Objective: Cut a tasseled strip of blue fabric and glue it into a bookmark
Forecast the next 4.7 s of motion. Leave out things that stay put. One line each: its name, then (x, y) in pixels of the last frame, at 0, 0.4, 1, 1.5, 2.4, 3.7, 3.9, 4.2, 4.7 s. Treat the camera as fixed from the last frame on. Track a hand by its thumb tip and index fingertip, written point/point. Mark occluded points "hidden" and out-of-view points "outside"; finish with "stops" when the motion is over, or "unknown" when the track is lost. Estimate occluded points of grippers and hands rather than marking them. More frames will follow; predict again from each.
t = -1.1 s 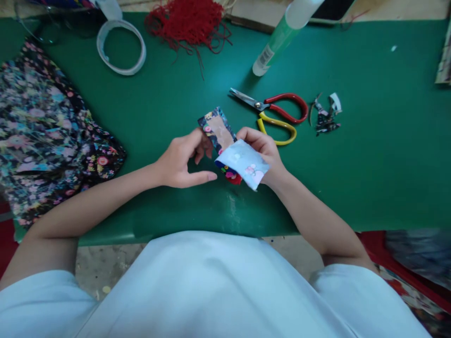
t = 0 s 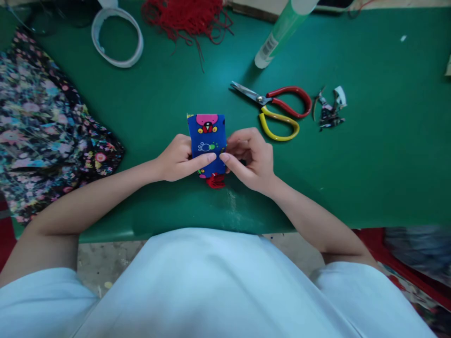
blue patterned fabric bookmark with red tassel: (207, 146) (209, 147) (209, 151) (208, 156) (207, 160) (206, 158) (207, 157) (207, 157) (203, 164)
left hand: (216, 158)/(207, 165) (217, 158)/(209, 164) (216, 161)/(212, 166) (218, 152)/(211, 159) (221, 146)/(198, 159) (212, 134)/(192, 153) (216, 135)/(193, 153) (216, 136)/(195, 153) (218, 140)/(195, 156)
right hand: (214, 160)/(225, 148) (220, 150)/(229, 151) (215, 150)/(225, 152) (216, 149)/(225, 158) (218, 144)/(216, 142) (218, 141)/(220, 151) (219, 140)/(219, 148) (221, 140)/(220, 148) (216, 144)/(218, 155)

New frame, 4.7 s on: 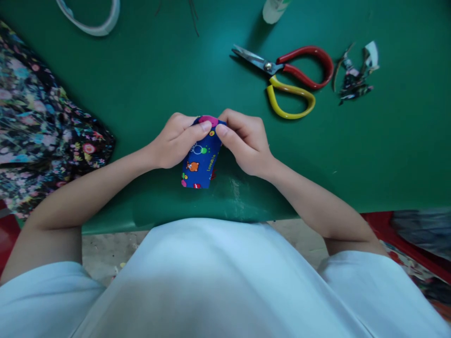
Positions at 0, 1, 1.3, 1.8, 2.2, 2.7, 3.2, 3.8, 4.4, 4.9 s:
blue patterned fabric bookmark with red tassel: (201, 151) (211, 152) (211, 155) (213, 154) (213, 153) (212, 153) (213, 144) (212, 142) (210, 135) (209, 129)
left hand: (217, 120)/(192, 142) (220, 122)/(202, 143) (220, 127)/(203, 146) (217, 128)/(204, 147) (217, 122)/(200, 143) (222, 124)/(198, 143) (216, 126)/(198, 150) (211, 125)/(193, 144) (215, 133)/(206, 144) (214, 124)/(203, 143)
right hand: (214, 125)/(218, 140) (222, 121)/(233, 141) (209, 124)/(222, 144) (221, 119)/(232, 144) (214, 124)/(227, 145) (210, 125)/(235, 146) (216, 116)/(229, 138) (218, 121)/(228, 143) (215, 122)/(223, 141) (211, 128)/(214, 141)

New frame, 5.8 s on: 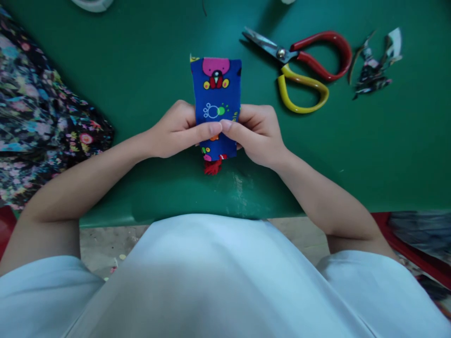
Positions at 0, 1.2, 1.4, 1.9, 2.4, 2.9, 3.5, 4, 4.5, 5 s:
blue patterned fabric bookmark with red tassel: (216, 112) (215, 108) (214, 108) (216, 84) (219, 81) (238, 62) (213, 105) (220, 129) (215, 147) (212, 154)
left hand: (223, 126)/(206, 143) (218, 132)/(214, 144) (217, 132)/(215, 146) (223, 125)/(204, 143) (221, 131)/(207, 146) (225, 125)/(203, 148) (215, 108)/(207, 135) (228, 130)/(205, 142) (225, 137)/(201, 148) (224, 137)/(200, 149)
right hand: (217, 120)/(220, 137) (224, 116)/(237, 140) (226, 116)/(236, 140) (224, 116)/(222, 137) (225, 118)/(226, 138) (232, 104)/(232, 127) (218, 143)/(226, 153) (219, 128)/(225, 146) (215, 139)/(226, 151) (216, 134)/(232, 150)

